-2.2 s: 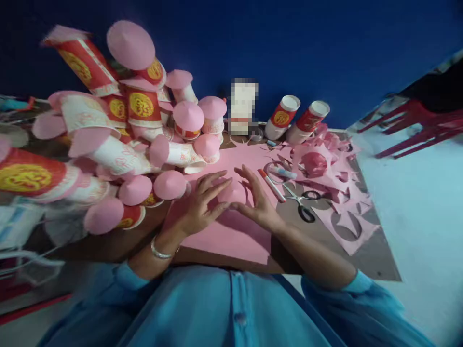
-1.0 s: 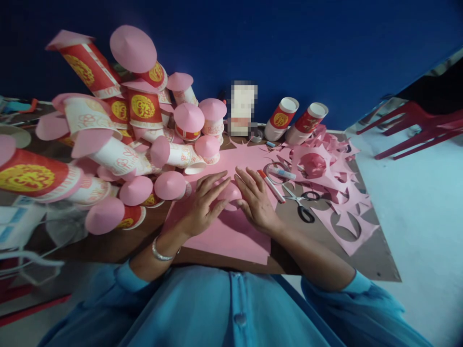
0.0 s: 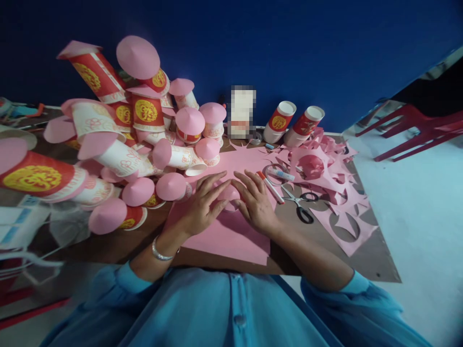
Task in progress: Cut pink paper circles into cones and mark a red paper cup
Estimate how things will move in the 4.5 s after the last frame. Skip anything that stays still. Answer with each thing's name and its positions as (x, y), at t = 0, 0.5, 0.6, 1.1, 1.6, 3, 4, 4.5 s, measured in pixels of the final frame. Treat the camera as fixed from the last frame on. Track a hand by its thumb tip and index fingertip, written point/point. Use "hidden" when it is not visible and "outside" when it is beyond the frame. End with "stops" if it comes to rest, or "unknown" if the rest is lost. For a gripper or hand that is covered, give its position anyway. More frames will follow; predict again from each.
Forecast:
red paper cup with pink cone top: (230, 196) (230, 197) (230, 197) (230, 198) (229, 198) (224, 206) (174, 215) (177, 225)
left hand: (226, 200)/(233, 180) (223, 195)/(232, 179) (223, 195)/(231, 179) (223, 188)/(227, 173) (227, 200)/(225, 176) (226, 217)/(216, 198) (186, 226)/(166, 205) (186, 234)/(162, 212)
right hand: (233, 202)/(229, 180) (233, 203)/(231, 177) (233, 203)/(231, 177) (233, 204)/(233, 177) (233, 204)/(232, 177) (245, 188)/(240, 177) (224, 209)/(217, 198) (186, 241)/(177, 213)

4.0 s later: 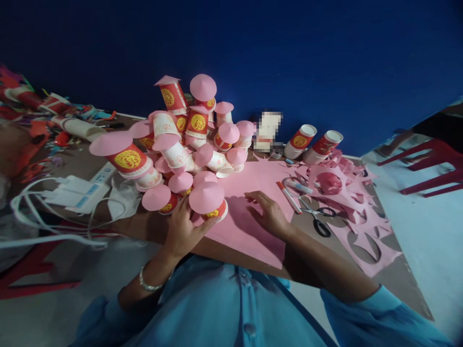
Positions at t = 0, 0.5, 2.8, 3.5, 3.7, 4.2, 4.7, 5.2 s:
red paper cup with pink cone top: (209, 202) (211, 210) hidden (147, 188) stops
pink paper sheet with notched edge: (246, 202) (246, 202) (246, 202) (246, 202) (246, 202) (250, 200) (247, 200) (251, 189)
right hand: (248, 207)/(243, 196) (217, 225)/(217, 198) (216, 227)/(209, 216) (296, 185)/(293, 178) (287, 191)/(285, 183) (267, 210)/(262, 210) (267, 208)/(262, 213) (249, 236)/(246, 231)

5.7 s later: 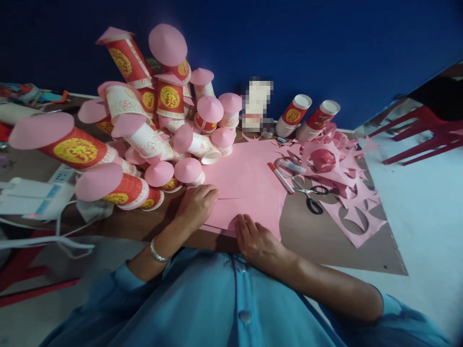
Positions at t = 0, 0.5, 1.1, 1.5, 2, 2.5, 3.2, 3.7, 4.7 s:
pink paper sheet: (230, 216) (236, 214) (235, 215) (235, 214) (235, 215) (240, 232) (236, 230) (240, 232) (265, 240)
left hand: (214, 196)/(218, 195) (212, 195)/(217, 195) (212, 195)/(217, 193) (212, 194)/(217, 192) (211, 194)/(217, 192) (230, 218)/(231, 199) (225, 210)/(232, 208) stops
right hand: (240, 235)/(235, 223) (245, 233)/(243, 232) (245, 234)/(241, 232) (245, 232)/(243, 234) (248, 236)/(241, 228) (256, 225)/(251, 222) (247, 251)/(240, 239) (258, 256)/(250, 244) (310, 264)/(301, 254)

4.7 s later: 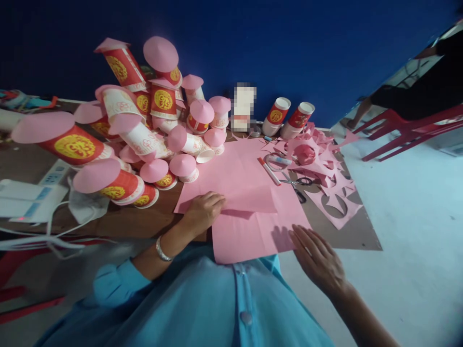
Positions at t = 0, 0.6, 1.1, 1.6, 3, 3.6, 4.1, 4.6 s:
pink paper sheet: (257, 229) (265, 227) (276, 203) (289, 174) (251, 200) (257, 194) stops
pink paper sheet with notched edge: (231, 176) (229, 176) (230, 178) (235, 151) stops
left hand: (220, 203)/(226, 202) (221, 204)/(225, 202) (216, 206)/(225, 202) (224, 223)/(227, 211) (212, 200)/(214, 188) (207, 200)/(208, 189) (207, 199)/(208, 188) (214, 206)/(216, 197)
right hand: (298, 246)/(290, 237) (293, 263)/(282, 259) unknown

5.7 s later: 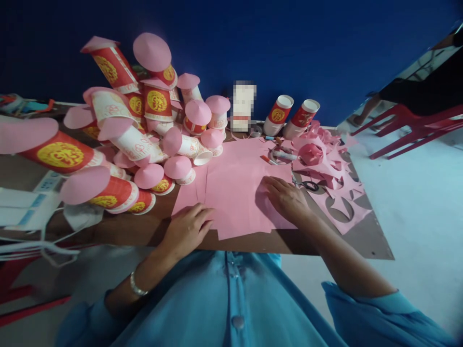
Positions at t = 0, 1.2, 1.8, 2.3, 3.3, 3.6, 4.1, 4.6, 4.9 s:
pink paper sheet: (239, 198) (243, 194) (250, 197) stops
white marker pen: (272, 163) (272, 163) (272, 163) (272, 163) (272, 163) (272, 163) (272, 163) (272, 163) (291, 159)
small blue and white glue tube: (287, 156) (287, 156) (287, 156) (285, 150) (249, 173) (263, 160) (282, 154) (279, 155) (277, 156)
red marker cap: (264, 158) (264, 158) (264, 158) (264, 158) (264, 158) (264, 158) (264, 158) (264, 158) (275, 154)
left hand: (210, 219)/(214, 212) (231, 196)/(229, 175) (255, 211)/(260, 190) (250, 201)/(257, 191) (241, 181)/(242, 173) (240, 180)/(242, 173) (240, 187)/(243, 185) (242, 190)/(244, 189) (242, 190)/(244, 190)
right hand: (269, 190)/(262, 185) (269, 199)/(260, 190) (284, 156)/(281, 152) (289, 154)/(284, 147) (253, 179)/(246, 177) (266, 163)/(262, 161) (287, 159)/(283, 153) (273, 162)/(270, 160) (286, 156)/(284, 150)

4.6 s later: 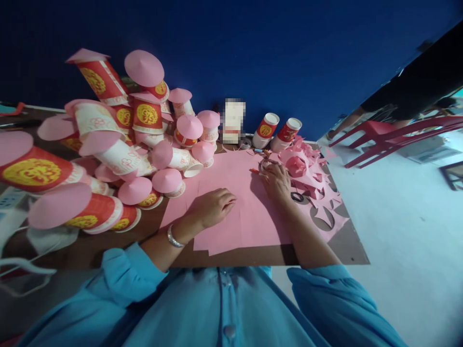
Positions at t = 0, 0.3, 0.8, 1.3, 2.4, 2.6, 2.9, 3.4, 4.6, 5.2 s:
white marker pen: (261, 173) (278, 172) (292, 167) (309, 160) (221, 263) (223, 262) (257, 204) (234, 213) (257, 216) (253, 214)
tape ring: (268, 168) (267, 168) (269, 169) (287, 162) (210, 233) stops
red marker cap: (254, 172) (264, 168) (284, 160) (311, 150) (212, 270) (213, 269) (255, 195) (227, 208) (194, 202) (191, 198)
left hand: (233, 203)/(235, 202) (233, 203)/(235, 202) (232, 203)/(235, 202) (229, 209)/(231, 211) (184, 223)/(190, 220) (182, 223)/(189, 220) (193, 222)/(195, 213) (220, 219)/(220, 204) (194, 202)/(199, 202) (209, 244)/(211, 235)
right hand: (262, 175)/(259, 172) (274, 169)/(272, 164) (272, 176)/(267, 168) (287, 162)/(289, 164) (221, 247)/(218, 248) (223, 245)/(217, 245) (240, 209)/(237, 203) (220, 220)/(222, 225) (260, 218)/(261, 216) (256, 216)/(256, 213)

